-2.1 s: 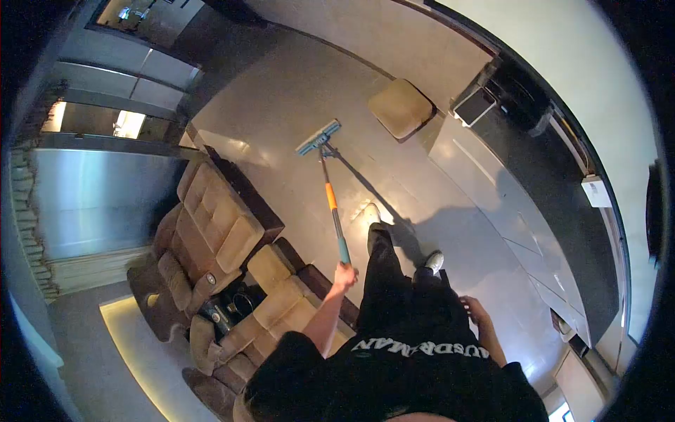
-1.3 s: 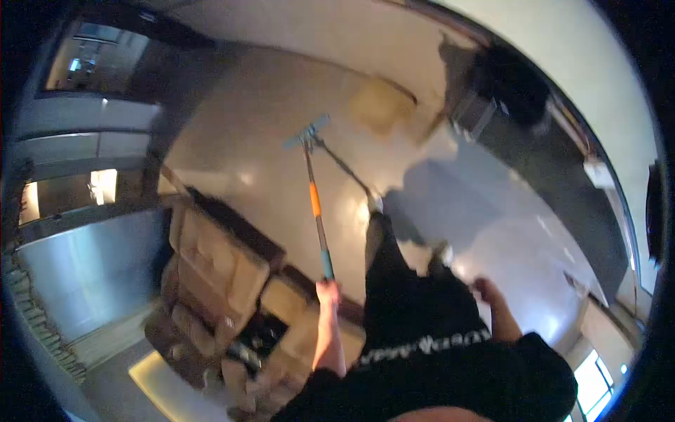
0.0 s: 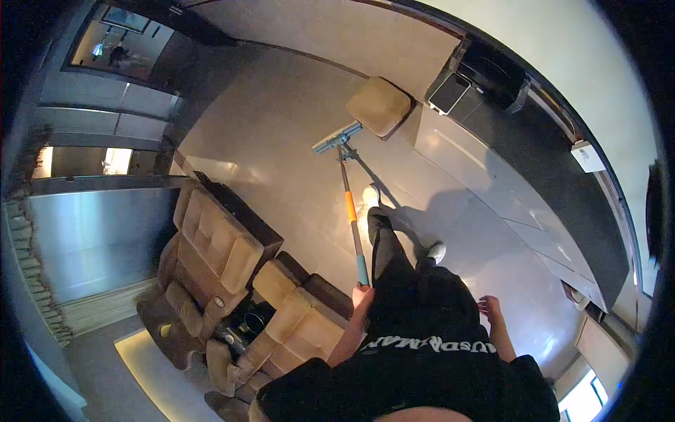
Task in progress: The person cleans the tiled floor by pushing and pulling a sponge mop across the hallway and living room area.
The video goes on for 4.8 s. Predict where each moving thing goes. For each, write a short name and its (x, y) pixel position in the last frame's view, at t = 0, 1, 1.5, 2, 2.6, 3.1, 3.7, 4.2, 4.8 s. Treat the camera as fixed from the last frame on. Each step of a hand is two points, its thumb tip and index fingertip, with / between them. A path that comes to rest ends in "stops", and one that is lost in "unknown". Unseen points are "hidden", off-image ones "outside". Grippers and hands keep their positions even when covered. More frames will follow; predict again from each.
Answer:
teal sponge mop with orange grip: (349, 202) (299, 77) (336, 178) (384, 258) (408, 337) (397, 298) (365, 224) (386, 314) (413, 354)
left hand: (366, 285)/(363, 285) (333, 110)/(332, 111) (358, 249)/(356, 251) (399, 324)/(399, 326) (422, 386)/(420, 385) (415, 352)/(411, 348) (377, 271)/(377, 270) (395, 366)/(393, 366) (435, 406)/(436, 407)
right hand: (484, 297)/(480, 299) (422, 224)/(419, 226) (479, 270)/(474, 272) (502, 287)/(501, 288) (475, 331)/(476, 332) (462, 318)/(461, 319) (471, 300)/(470, 302) (468, 315)/(468, 316) (447, 338)/(449, 335)

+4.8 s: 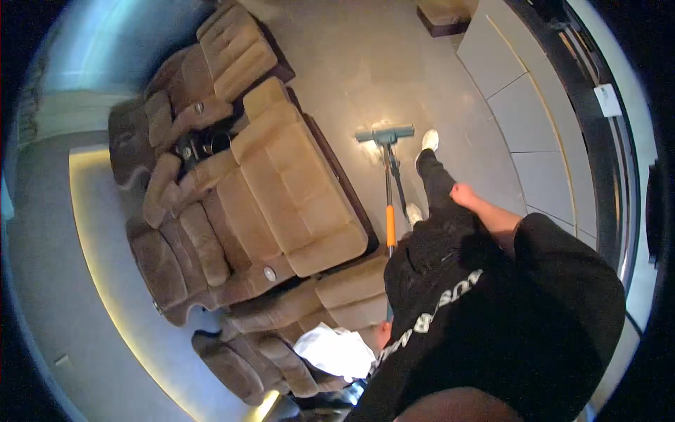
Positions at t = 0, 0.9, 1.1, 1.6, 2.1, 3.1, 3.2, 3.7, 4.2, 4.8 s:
teal sponge mop with orange grip: (390, 219) (360, 38) (358, 63) (368, 215) (365, 187) (345, 137) (352, 168) (348, 182) (338, 128) (343, 116)
left hand: (389, 321)/(389, 323) (367, 73)/(369, 80) (362, 107)/(364, 113) (377, 307)/(377, 312) (399, 271)/(401, 276) (369, 206)/(371, 213) (372, 247)/(372, 255) (357, 266)/(353, 276) (355, 199)/(355, 208) (352, 174)/(353, 177)
right hand: (452, 191)/(454, 192) (492, 165)/(489, 173) (489, 208)/(488, 212) (474, 223)/(476, 228) (450, 152)/(455, 152) (476, 215)/(478, 218) (474, 221)/(475, 223) (469, 220)/(472, 221) (445, 189)/(446, 193) (487, 265)/(489, 269)

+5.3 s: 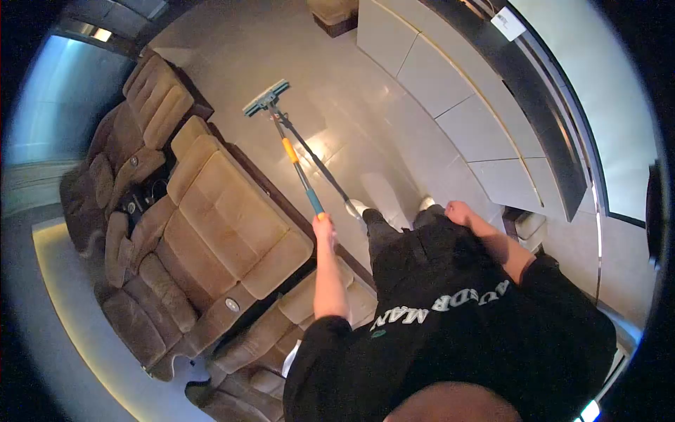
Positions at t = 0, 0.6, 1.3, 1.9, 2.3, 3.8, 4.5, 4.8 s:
teal sponge mop with orange grip: (289, 149) (406, 250) (414, 206) (397, 99) (414, 98) (478, 168) (436, 75) (397, 50)
left hand: (333, 210)/(330, 211) (437, 339)/(430, 335) (438, 297)/(438, 296) (400, 152)/(404, 155) (428, 146)/(432, 151) (342, 199)/(335, 186) (378, 207)/(378, 200) (403, 218)/(403, 214)
right hand: (452, 205)/(453, 206) (485, 234)/(485, 233) (514, 248)/(513, 249) (505, 248)/(503, 250) (505, 248)/(502, 250) (526, 235)/(530, 244) (499, 129)/(506, 139) (452, 93)/(460, 101)

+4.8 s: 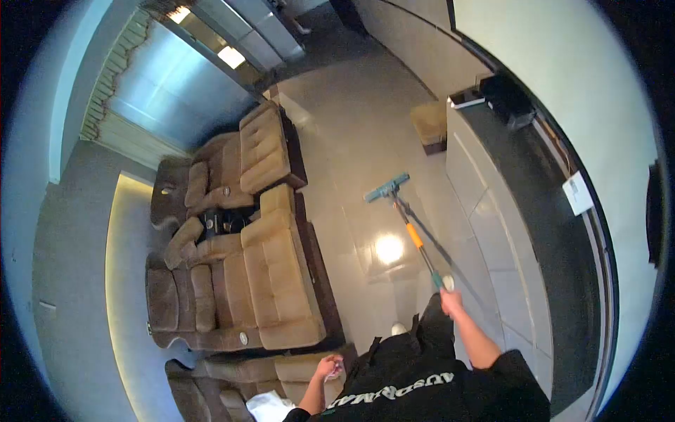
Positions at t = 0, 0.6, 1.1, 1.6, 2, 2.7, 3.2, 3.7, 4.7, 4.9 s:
teal sponge mop with orange grip: (413, 233) (409, 264) (441, 343) (447, 296) (434, 204) (458, 298) (461, 331) (480, 251) (465, 261) (461, 284)
left hand: (337, 361)/(342, 358) (337, 399)/(340, 398) (335, 358)/(338, 358) (347, 350)/(351, 349) (361, 352)/(364, 350) (348, 381)/(350, 383) (355, 343)/(357, 344) (370, 357)/(372, 359) (363, 346)/(365, 346) (362, 331)/(365, 332)
right hand: (444, 289)/(445, 299) (439, 319)/(440, 330) (453, 415)/outside (462, 361)/(460, 375) (451, 247)/(452, 261) (478, 360)/(477, 374) (468, 403)/(467, 412) (506, 315)/(506, 328) (479, 322)/(479, 338) (473, 349)/(473, 362)

